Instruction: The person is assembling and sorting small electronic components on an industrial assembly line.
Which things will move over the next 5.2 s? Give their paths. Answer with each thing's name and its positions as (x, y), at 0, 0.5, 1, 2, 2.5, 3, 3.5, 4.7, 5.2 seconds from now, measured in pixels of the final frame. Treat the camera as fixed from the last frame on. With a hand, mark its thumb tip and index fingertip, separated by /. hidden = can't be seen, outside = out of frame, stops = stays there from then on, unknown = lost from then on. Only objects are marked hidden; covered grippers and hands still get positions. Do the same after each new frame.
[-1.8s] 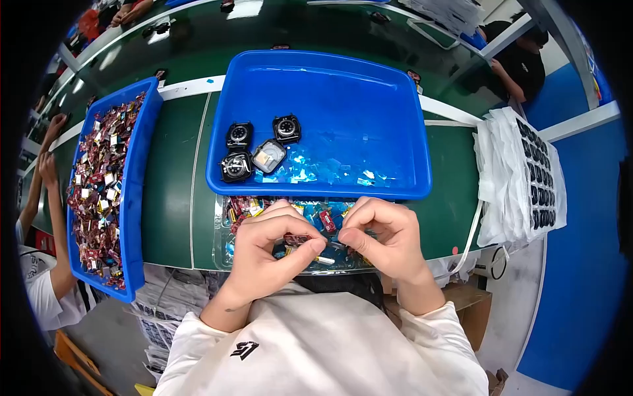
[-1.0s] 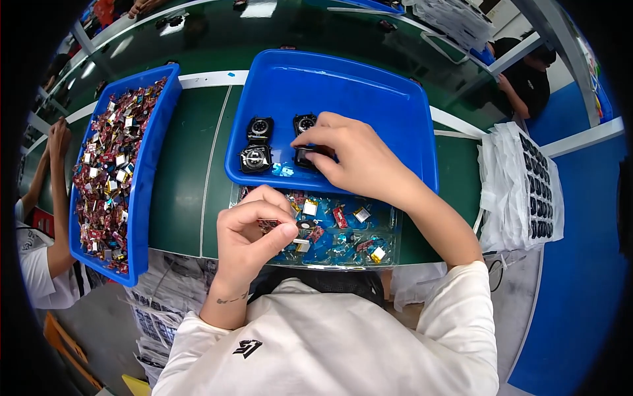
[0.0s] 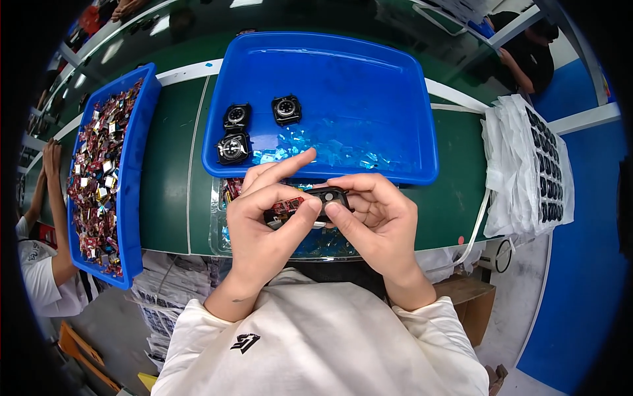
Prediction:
black smartwatch case: (329, 202) (330, 196) (337, 197) (396, 70) (453, 73) (448, 69) stops
red circuit board with battery: (287, 208) (301, 209) (321, 205) (394, 80) (450, 77) stops
red circuit board with battery: (328, 204) (328, 204) (328, 204) (328, 204) (328, 204) (328, 205) (328, 205) (312, 220) (308, 216)
left hand: (316, 206)/(312, 200) (319, 205)/(315, 194) (318, 220)/(312, 215) (330, 221)/(310, 224) (315, 230)/(303, 233) (334, 237)/(341, 208) (316, 208)/(315, 199) (315, 223)/(310, 207) (310, 217)/(300, 216)
right hand: (331, 205)/(330, 180) (339, 192)/(341, 179) (333, 199)/(333, 179) (403, 78)/(399, 68) (451, 66)/(451, 67) (464, 61)/(460, 63) (332, 232)/(340, 207) (336, 216)/(337, 209) (340, 210)/(338, 191)

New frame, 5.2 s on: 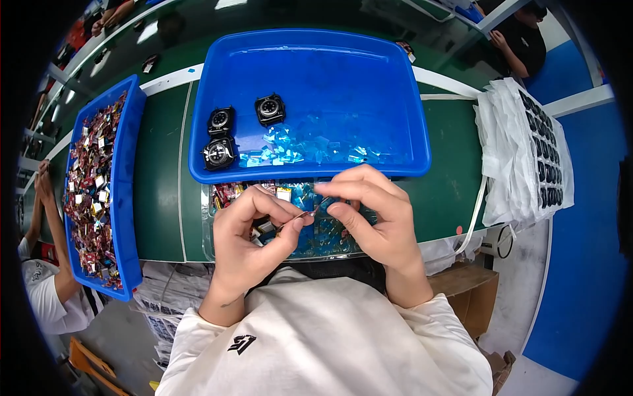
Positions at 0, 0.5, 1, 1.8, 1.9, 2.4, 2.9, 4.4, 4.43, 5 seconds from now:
black smartwatch case: (269, 109) (269, 109) (269, 109) (269, 109) (270, 110) (320, 150) (322, 197) (332, 201) (332, 200) (426, 58)
red circuit board with battery: (295, 219) (292, 231) (273, 225) (220, 225) (218, 226) (248, 213) (277, 209) (320, 209) (321, 208) (421, 63)
left hand: (299, 219)/(287, 219) (318, 233)/(314, 226) (301, 228)/(293, 224) (247, 221)/(244, 212) (247, 219)/(244, 213) (285, 199)/(282, 194) (308, 199)/(305, 193) (311, 214)/(310, 206) (311, 213)/(308, 205) (299, 209)/(284, 232)
right hand: (328, 210)/(325, 191) (332, 232)/(336, 231) (343, 227)/(347, 223) (273, 123)/(250, 101) (278, 115)/(255, 94) (328, 138)/(318, 119) (325, 204)/(317, 168) (326, 204)/(342, 190) (326, 208)/(342, 192) (432, 54)/(430, 48)

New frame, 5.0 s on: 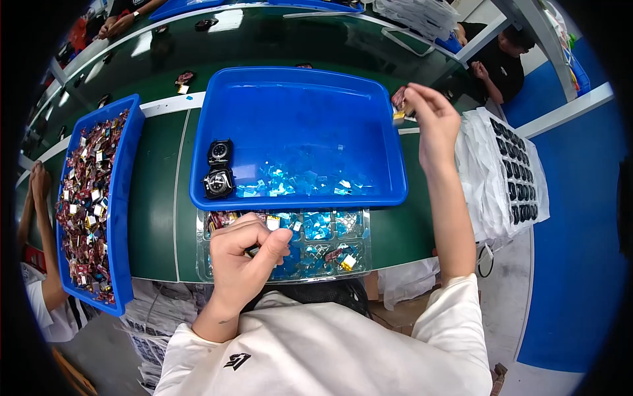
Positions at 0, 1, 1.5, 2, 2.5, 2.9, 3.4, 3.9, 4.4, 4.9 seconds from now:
black smartwatch case: (404, 98) (325, 74) stops
red circuit board with battery: (400, 103) (325, 74) stops
black smartwatch case: (219, 183) (219, 183) (219, 183) (219, 183) (219, 183) (219, 183) (219, 183) (219, 183) (242, 165) (311, 229)
red circuit board with battery: (336, 254) (327, 250) (308, 256) (305, 250) (295, 262) (293, 271) (302, 276) (240, 256) (224, 258) (275, 243)
left hand: (291, 233)/(277, 254) (320, 258)/(314, 250) (297, 267)/(295, 252) (308, 258)/(301, 245) (303, 269)/(293, 259) (305, 272)/(300, 264) (309, 276)/(309, 272) (247, 257)/(245, 250) (241, 258)/(238, 255) (299, 239)/(295, 237)
right hand: (410, 92)/(409, 86) (424, 83)/(418, 76) (319, 252)/(322, 238) (315, 249)/(321, 228) (321, 243)/(331, 242) (317, 264)/(327, 260) (329, 271)/(334, 275) (314, 220)/(299, 204) (260, 172)/(244, 158) (318, 236)/(311, 207)

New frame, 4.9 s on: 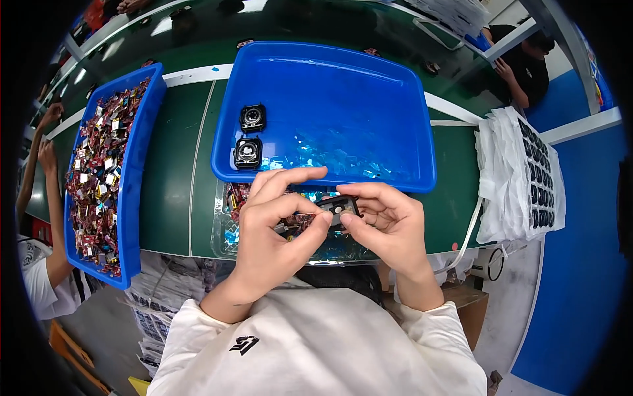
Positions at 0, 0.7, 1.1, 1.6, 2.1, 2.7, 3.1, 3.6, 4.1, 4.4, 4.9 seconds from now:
black smartwatch case: (338, 210) (338, 215) (348, 207) (343, 213) (336, 214) (462, 72) (475, 101) (464, 91) stops
red circuit board with battery: (299, 222) (296, 225) (316, 216) (326, 219) (326, 213) (459, 74) (472, 101) (464, 93) stops
red circuit board with battery: hidden hidden hidden hidden hidden hidden hidden hidden hidden (261, 221) (297, 204)
black watch case with red circuit board: (432, 67) (432, 67) (432, 67) (432, 67) (432, 67) (432, 67) (432, 67) (410, 33) (398, 49) stops
left hand: (324, 219)/(321, 217) (321, 217)/(321, 214) (328, 224)/(328, 209) (319, 229)/(316, 216) (323, 216)/(308, 210) (312, 221)/(302, 225) (283, 218)/(272, 225) (268, 201)/(264, 217) (246, 201)/(234, 213) (269, 225)/(268, 206) (292, 207)/(286, 196)
right hand: (345, 217)/(339, 187) (337, 216)/(337, 197) (345, 209)/(351, 191) (339, 213)/(348, 203) (337, 217)/(348, 210) (460, 75)/(459, 71) (477, 101)/(481, 108) (379, 63)/(379, 36) (421, 61)/(426, 46) (402, 179)/(397, 153) (302, 221)/(307, 200)

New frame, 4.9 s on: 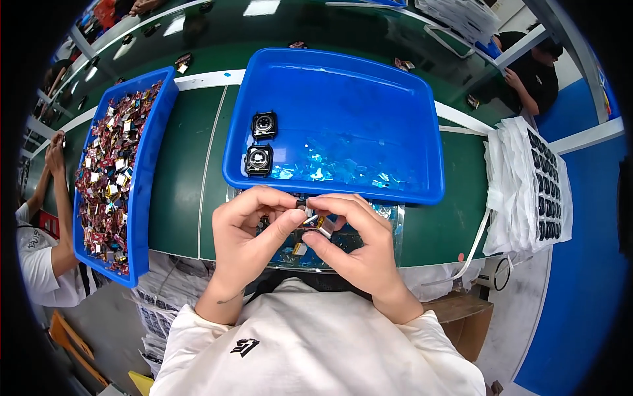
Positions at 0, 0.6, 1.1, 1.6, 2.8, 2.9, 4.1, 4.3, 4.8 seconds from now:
red circuit board with battery: (305, 213) (314, 229) (299, 207) (291, 205) (299, 266) (299, 265) (309, 255) (309, 250) (303, 239)
left hand: (300, 216)/(294, 205) (307, 227)/(305, 219) (291, 214)/(286, 205) (282, 212)/(274, 203) (278, 275)/(300, 271) (280, 276)/(301, 272) (302, 258)/(307, 242) (298, 249)/(297, 243) (305, 248)/(305, 232)
right hand: (309, 230)/(315, 209) (325, 227)/(326, 223) (321, 237)/(323, 212) (317, 241)/(330, 201) (309, 274)/(316, 266) (309, 273)/(316, 264) (324, 253)/(324, 245) (324, 249)/(326, 241) (337, 241)/(330, 230)

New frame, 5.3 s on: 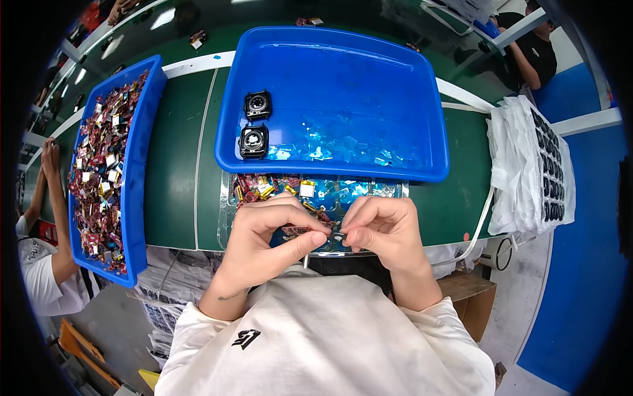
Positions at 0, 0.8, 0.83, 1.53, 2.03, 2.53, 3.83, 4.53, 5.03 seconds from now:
black smartwatch case: (254, 142) (254, 142) (252, 146) (334, 195) (332, 199) (331, 197) (360, 179) (447, 65) (453, 70)
red circuit board with battery: (302, 234) (238, 208) (236, 208) (301, 213) (297, 205) (300, 205) (356, 187) (445, 66) (454, 74)
left hand: (322, 237)/(321, 228) (249, 208)/(250, 206) (250, 210)/(250, 206) (322, 209)/(321, 203) (315, 198)/(314, 195) (318, 196)/(318, 189) (310, 209)/(303, 202) (211, 258)/(203, 239) (293, 215)/(291, 214)
right hand: (348, 234)/(347, 229) (287, 130)/(251, 129) (283, 126)/(246, 129) (355, 175)/(341, 183) (336, 208)/(330, 173) (336, 202)/(329, 176) (367, 177)/(363, 160) (455, 61)/(457, 68) (467, 54)/(466, 54)

